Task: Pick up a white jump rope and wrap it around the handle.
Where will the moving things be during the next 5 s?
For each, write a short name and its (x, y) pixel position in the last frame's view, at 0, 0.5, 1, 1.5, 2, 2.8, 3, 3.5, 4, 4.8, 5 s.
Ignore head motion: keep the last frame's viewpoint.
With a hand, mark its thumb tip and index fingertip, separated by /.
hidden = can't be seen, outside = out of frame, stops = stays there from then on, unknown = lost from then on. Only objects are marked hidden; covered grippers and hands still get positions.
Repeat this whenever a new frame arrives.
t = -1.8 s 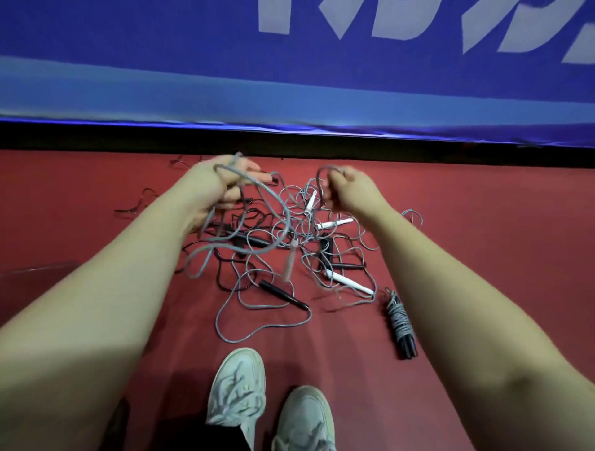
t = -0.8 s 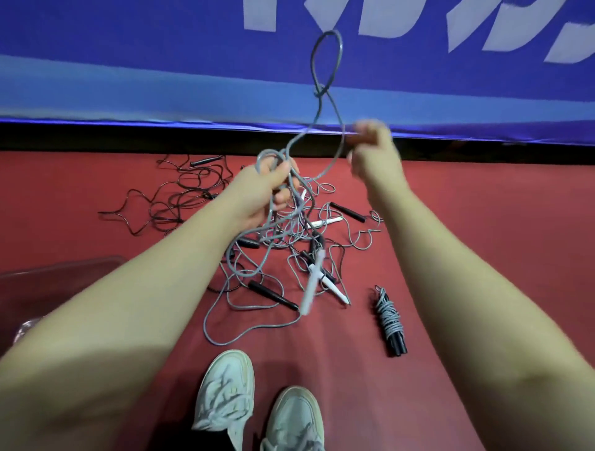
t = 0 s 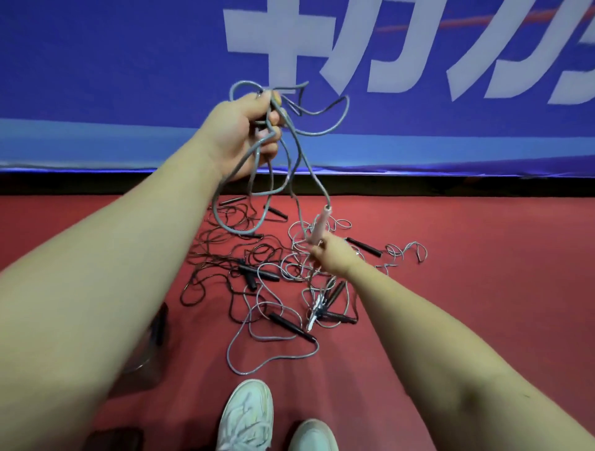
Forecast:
gray jump rope with white handles: (284, 158) (243, 195) (258, 237) (290, 246) (302, 255) (331, 209) (339, 203) (306, 231) (324, 178) (245, 138) (247, 141)
left hand: (271, 97)/(277, 104) (230, 164)/(224, 161) (261, 204)/(247, 201) (298, 234)/(283, 230) (309, 238)/(292, 232) (337, 180)/(323, 178) (351, 168)/(332, 163) (264, 214)/(261, 206) (295, 236)/(278, 212) (269, 138)/(265, 148) (271, 138)/(267, 150)
right hand: (307, 247)/(306, 246) (348, 182)/(339, 171) (349, 298)/(332, 299) (344, 316)/(336, 309) (343, 311)/(341, 308) (318, 269)/(313, 284) (332, 245)/(319, 253) (368, 210)/(364, 207) (324, 138)/(324, 134) (275, 262)/(285, 221) (267, 234)/(263, 224)

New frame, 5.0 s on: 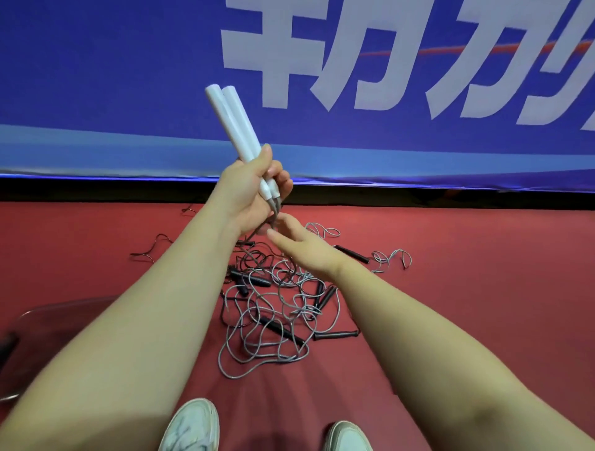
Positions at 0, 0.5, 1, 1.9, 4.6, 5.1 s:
gray jump rope with white handles: (249, 149) (229, 130) (268, 215) (269, 249) (264, 242) (273, 260)
left hand: (271, 146)/(267, 157) (254, 130)/(247, 143) (275, 211)/(275, 233) (278, 275)/(266, 270) (267, 263)/(248, 259) (264, 280)/(243, 270)
right hand: (265, 234)/(261, 225) (255, 237)/(252, 255) (287, 215)/(296, 211) (281, 240)/(283, 220) (285, 247)/(265, 196) (277, 278)/(295, 267)

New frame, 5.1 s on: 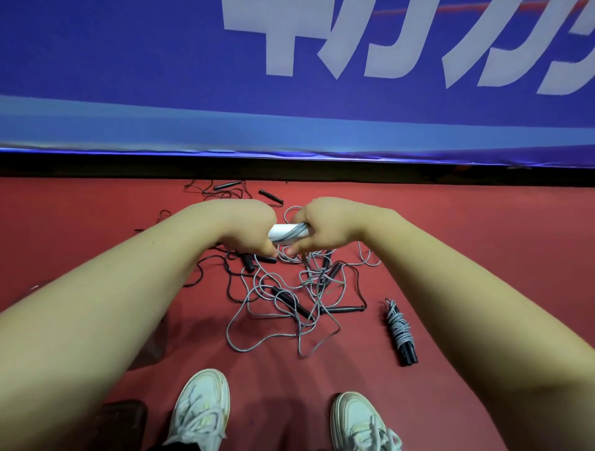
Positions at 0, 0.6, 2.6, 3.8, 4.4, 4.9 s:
gray jump rope with white handles: (284, 233) (282, 231) (255, 201) (274, 214) (248, 194) (248, 189)
left hand: (275, 253)/(252, 244) (288, 260)/(269, 243) (267, 219)/(246, 221) (279, 193)/(277, 237) (252, 187)/(241, 213) (249, 178)/(254, 200)
right hand: (288, 252)/(308, 240) (299, 245)/(321, 236) (298, 156)/(283, 171) (294, 207)/(288, 211) (280, 213)/(280, 234) (296, 200)/(285, 216)

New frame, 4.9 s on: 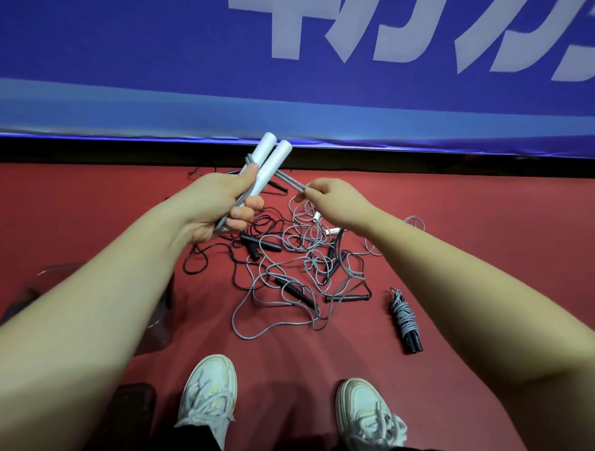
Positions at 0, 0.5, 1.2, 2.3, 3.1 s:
gray jump rope with white handles: (258, 175) (251, 175) (264, 191) (274, 210) (282, 210)
left hand: (260, 163)/(264, 186) (252, 160)/(261, 188) (263, 202)/(247, 203) (279, 222)/(258, 235) (286, 221)/(264, 215)
right hand: (306, 187)/(294, 203) (294, 205)/(288, 225) (336, 181)/(329, 183) (314, 180)/(315, 203) (301, 184)/(291, 205)

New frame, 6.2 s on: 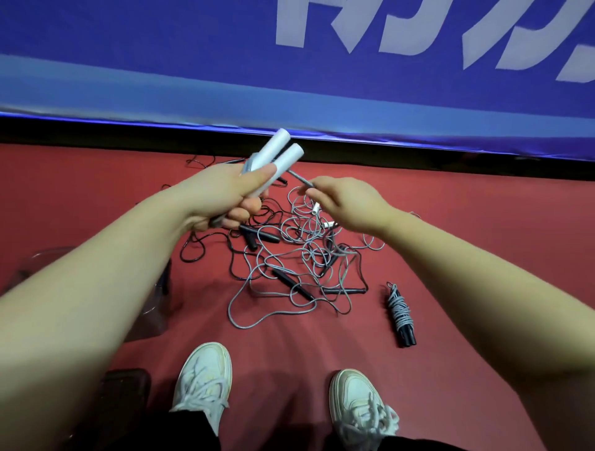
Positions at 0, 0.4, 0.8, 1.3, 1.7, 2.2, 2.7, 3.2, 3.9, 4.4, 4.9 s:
gray jump rope with white handles: (265, 167) (265, 191) (285, 233) (262, 157) (238, 153) (257, 195) (273, 229) (249, 152) (259, 150) (251, 168) (310, 243)
left hand: (280, 168)/(267, 191) (271, 202)/(253, 196) (284, 251)/(269, 238) (280, 164)/(265, 183) (250, 156)/(246, 169) (262, 206)/(251, 212) (277, 243)/(255, 240) (268, 172)/(243, 174) (268, 167)/(263, 170) (244, 182)/(229, 176) (296, 249)/(293, 235)
right hand: (306, 189)/(299, 188) (296, 202)/(306, 214) (301, 222)/(304, 208) (291, 187)/(291, 199) (284, 186)/(280, 186) (297, 179)/(289, 175) (284, 208)/(274, 218) (287, 203)/(271, 203) (322, 182)/(333, 203) (306, 190)/(326, 215) (318, 175)/(311, 166)

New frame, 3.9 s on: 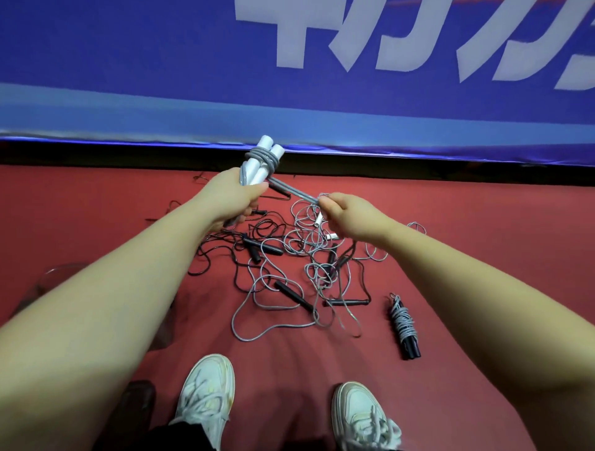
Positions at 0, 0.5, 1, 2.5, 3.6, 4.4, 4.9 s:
gray jump rope with white handles: (256, 169) (249, 185) (305, 256) (241, 185) (238, 199) (308, 267) (335, 236)
left hand: (265, 184)/(260, 187) (244, 198)/(230, 193) (294, 262)/(291, 248) (248, 199)/(247, 194) (237, 219)/(238, 218) (288, 272)/(285, 266) (327, 259)/(308, 246)
right hand: (317, 197)/(328, 217) (299, 206)/(319, 229) (310, 191)/(304, 183) (315, 208)/(313, 224) (305, 192)/(329, 209) (349, 187)/(353, 176) (330, 235)/(333, 234)

